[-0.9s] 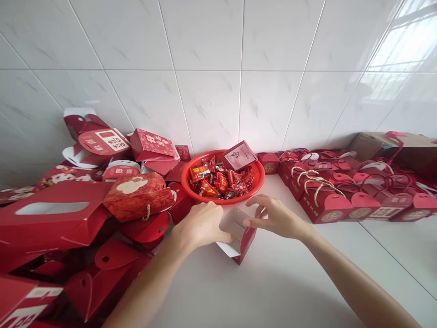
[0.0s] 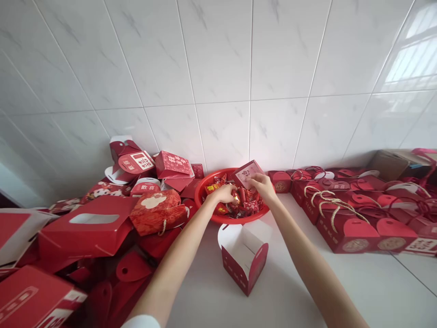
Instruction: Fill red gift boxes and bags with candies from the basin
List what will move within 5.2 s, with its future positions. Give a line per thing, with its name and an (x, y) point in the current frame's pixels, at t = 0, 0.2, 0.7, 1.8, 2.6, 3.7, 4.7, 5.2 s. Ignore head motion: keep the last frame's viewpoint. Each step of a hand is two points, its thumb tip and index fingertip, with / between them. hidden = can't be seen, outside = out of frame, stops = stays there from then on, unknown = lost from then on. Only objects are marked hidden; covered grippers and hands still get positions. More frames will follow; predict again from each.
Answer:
handful of red wrapped candies: hidden hidden (252, 187) (257, 189) (264, 186) stops
left hand: (235, 202)/(238, 192) (232, 189)/(236, 178) (229, 183)/(231, 177) (229, 180)/(232, 179) (238, 183)/(238, 187) (247, 186)/(244, 188) (252, 197)/(252, 199) unknown
right hand: (246, 179)/(248, 181) (248, 182)/(249, 180) (248, 177)/(252, 180) (252, 172)/(256, 182) (261, 172)/(263, 176) (261, 173)/(264, 176) (266, 169)/(267, 177) (267, 171)/(267, 175)

